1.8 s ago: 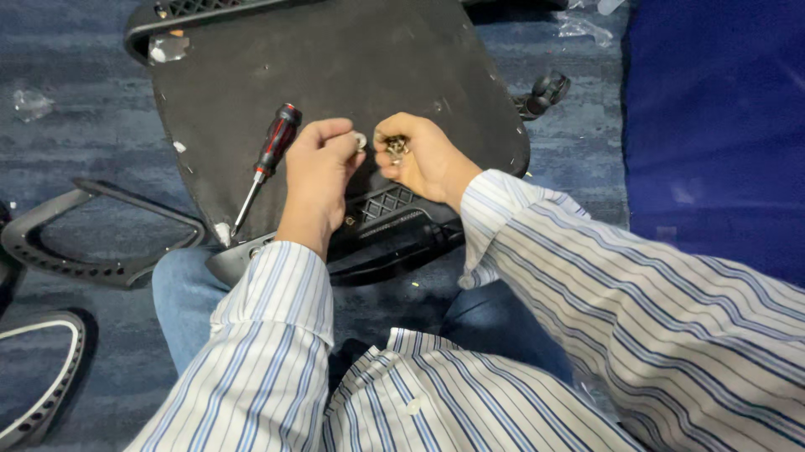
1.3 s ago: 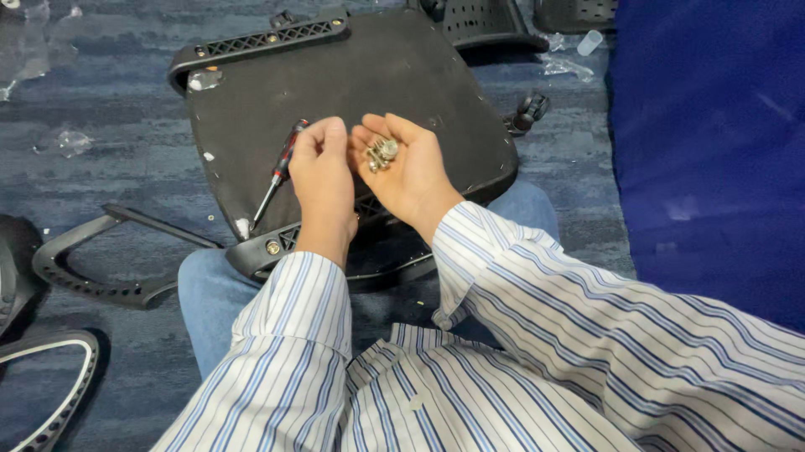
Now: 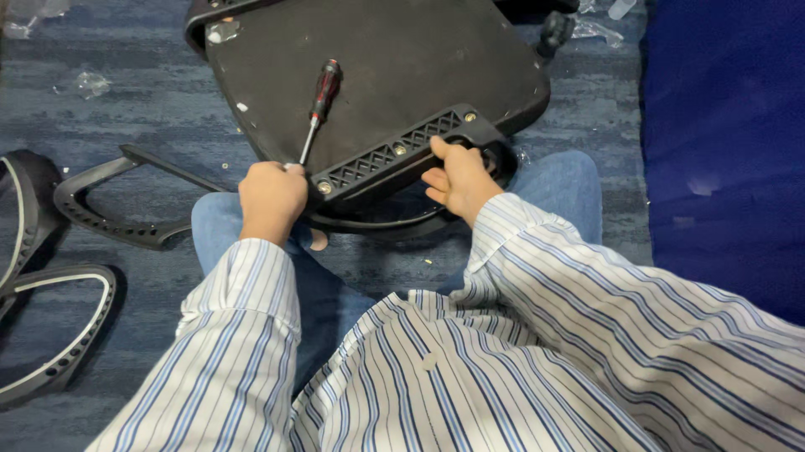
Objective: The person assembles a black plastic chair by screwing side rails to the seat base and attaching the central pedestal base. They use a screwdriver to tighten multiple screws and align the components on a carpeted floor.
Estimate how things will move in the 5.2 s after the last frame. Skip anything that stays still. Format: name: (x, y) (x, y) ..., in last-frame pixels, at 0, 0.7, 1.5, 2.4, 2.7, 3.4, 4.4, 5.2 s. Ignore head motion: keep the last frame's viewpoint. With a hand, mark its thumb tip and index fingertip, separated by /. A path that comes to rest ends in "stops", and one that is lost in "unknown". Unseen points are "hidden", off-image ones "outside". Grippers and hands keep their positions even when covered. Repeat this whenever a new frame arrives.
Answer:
black chair seat with side rails: (371, 83) (381, 92) (368, 109) (365, 111) (358, 117) (343, 139) (348, 180) (341, 154)
red and black screwdriver: (320, 107) (320, 107) (535, 124) (490, 70) (484, 53) (473, 53) (472, 87) (455, 16)
left hand: (299, 166)/(290, 177) (378, 181)/(350, 185) (326, 161)/(285, 179) (207, 108)/(203, 112) (195, 161)/(191, 172) (198, 179)/(221, 204) (211, 255)/(204, 238) (180, 260)/(181, 251)
right hand: (436, 140)/(454, 149) (470, 125)/(482, 114) (472, 141)/(478, 155) (467, 118)/(473, 121) (477, 98)/(487, 111) (496, 103)/(486, 111) (487, 141)/(490, 149) (488, 93)/(498, 98)

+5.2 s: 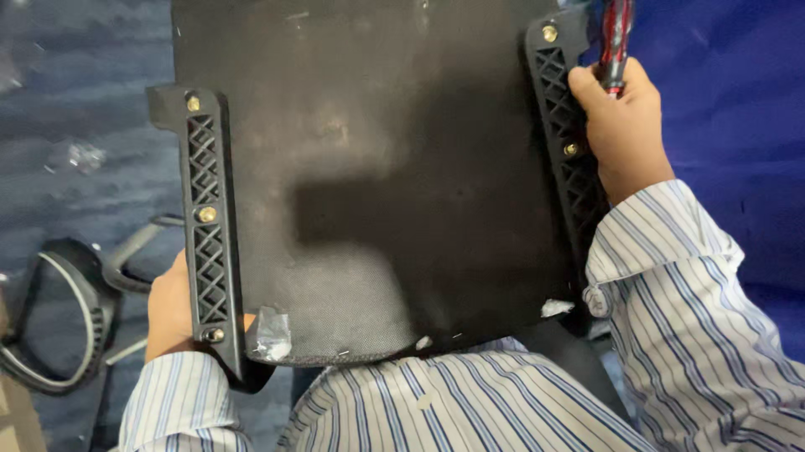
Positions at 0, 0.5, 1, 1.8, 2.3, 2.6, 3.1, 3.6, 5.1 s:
black chair seat with side rails: (377, 157) (353, 76) (342, 51) (354, 37) (346, 50) (345, 17) (336, 32) outside outside
red and black screwdriver: (614, 56) outside outside outside outside outside outside outside outside
left hand: (210, 273)/(209, 260) (115, 169)/(116, 148) (126, 163)/(107, 119) (126, 108)/(132, 92) (156, 123)/(160, 111) (121, 79)/(113, 80) (138, 95)/(135, 121) (131, 78)/(126, 105) (229, 103)/(217, 117)
right hand: (576, 75)/(589, 82) outside outside outside outside outside outside outside (523, 19)/(537, 21)

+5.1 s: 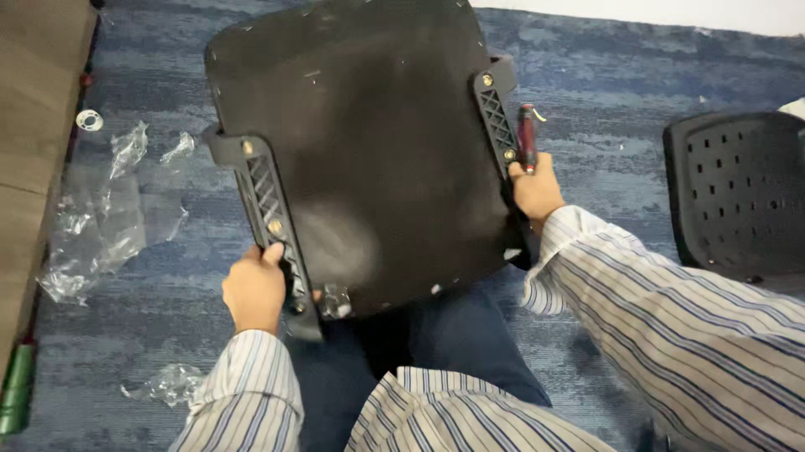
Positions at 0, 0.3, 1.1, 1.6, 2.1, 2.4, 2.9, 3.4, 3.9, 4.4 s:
black chair seat with side rails: (371, 157) (375, 176) (369, 171) stops
red and black screwdriver: (527, 144) (519, 175) (392, 252) (344, 300) (296, 313) (308, 317) (361, 286) (443, 270) (454, 279) (502, 271)
handful of metal screws and washers: hidden hidden hidden hidden (268, 404) (351, 428) (410, 397) (560, 314) (563, 323) (573, 319)
left hand: (277, 246)/(266, 256) (260, 248)/(243, 266) (366, 270)/(379, 285) (330, 285)/(336, 314) (296, 316)/(314, 295) (301, 323)/(320, 292) (339, 288)/(369, 286) (433, 253)/(446, 273) (451, 260)/(452, 283) (510, 276)/(502, 272)
right hand: (515, 164)/(528, 164) (509, 197)/(521, 193) (394, 288)/(406, 269) (408, 277)/(350, 308) (358, 295)/(312, 314) (360, 296)/(324, 317) (418, 276)/(387, 289) (548, 266)/(542, 268) (551, 306)/(545, 301) (570, 347)/(556, 343)

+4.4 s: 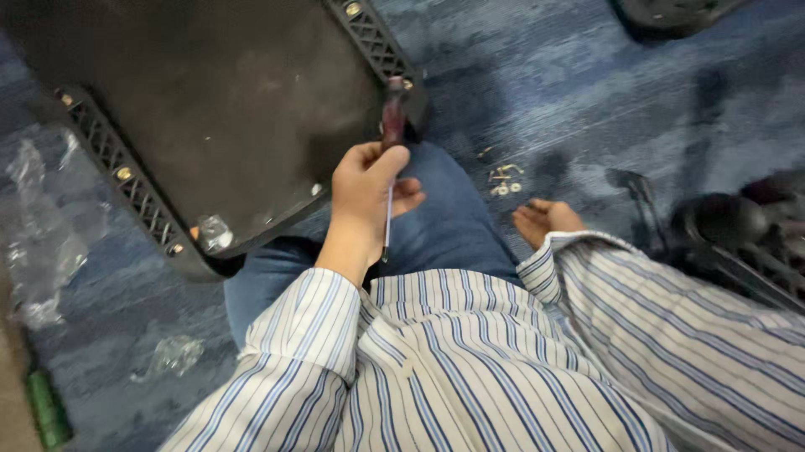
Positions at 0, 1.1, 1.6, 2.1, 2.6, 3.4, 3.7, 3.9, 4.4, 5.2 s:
red and black screwdriver: (392, 151) (634, 152) (676, 155) (703, 102) outside outside outside outside outside (149, 220)
black five-leg pedestal base with mounting plate: (748, 245) outside outside outside outside outside outside outside outside outside
left hand: (398, 152)/(396, 151) (704, 174)/(650, 176) (704, 199)/(666, 194) (702, 170)/(675, 141) outside outside outside outside outside (177, 196)/(163, 200)
right hand: (538, 203)/(527, 205) (784, 293)/(782, 293) outside outside outside outside outside outside outside outside

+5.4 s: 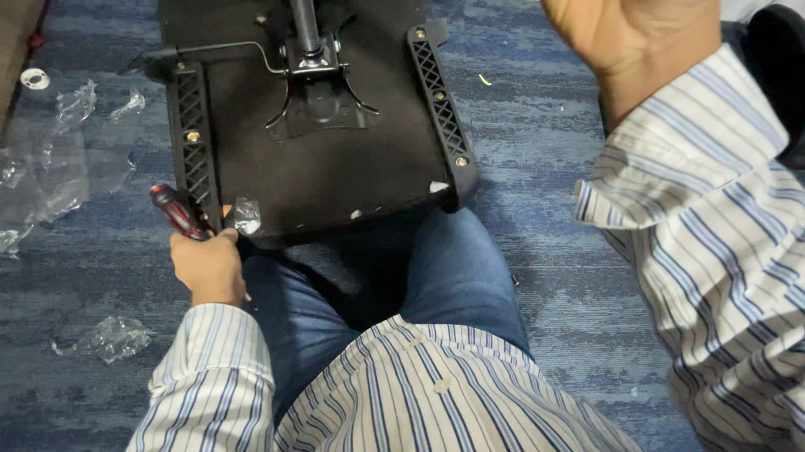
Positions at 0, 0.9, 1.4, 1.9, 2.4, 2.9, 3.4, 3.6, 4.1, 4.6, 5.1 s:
red and black screwdriver: (191, 226) (227, 188) (249, 165) (268, 166) (261, 160) (239, 164) (242, 167) (245, 166) (243, 157) (250, 186) (260, 144)
black five-leg pedestal base with mounting plate: (309, 40) (303, 63) (291, 79) (293, 87) (294, 86) (296, 83) (294, 84) (295, 85) (298, 67) (298, 67) (293, 73)
left hand: (232, 230)/(202, 229) (245, 212)/(225, 198) (266, 198)/(253, 170) (264, 197)/(248, 153) (271, 194)/(255, 145) (265, 197)/(249, 165) (270, 199)/(257, 171) (273, 200)/(258, 176) (274, 186)/(257, 168) (278, 193)/(259, 178) (264, 178)/(264, 161)
right hand: outside (381, 135)/(383, 118) (355, 175)/(354, 123) (363, 187)/(360, 134) (371, 173)/(364, 127) (373, 177)/(369, 124) (371, 180)/(368, 126) (370, 179)/(368, 127) (375, 162)/(382, 136) (393, 168)/(393, 149) (355, 178)/(362, 125)

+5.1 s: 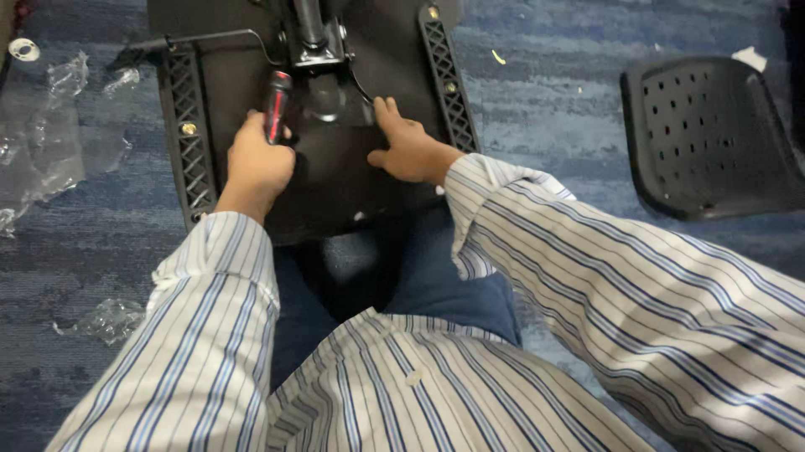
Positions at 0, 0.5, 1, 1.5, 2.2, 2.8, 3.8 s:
red and black screwdriver: (275, 119) (295, 141) (296, 144) (302, 151) (303, 152) (304, 151) (311, 157)
left hand: (279, 155)/(279, 137) (280, 177)/(281, 149) (280, 178)/(278, 150) (284, 183)/(285, 157) (283, 186)/(289, 159) (285, 186)/(289, 159) (295, 184)/(293, 164)
right hand: (374, 160)/(383, 102) (369, 170)/(370, 111) (370, 170)/(369, 112) (368, 167)/(369, 110) (368, 168)/(367, 108) (375, 167)/(370, 110) (400, 146)/(394, 104)

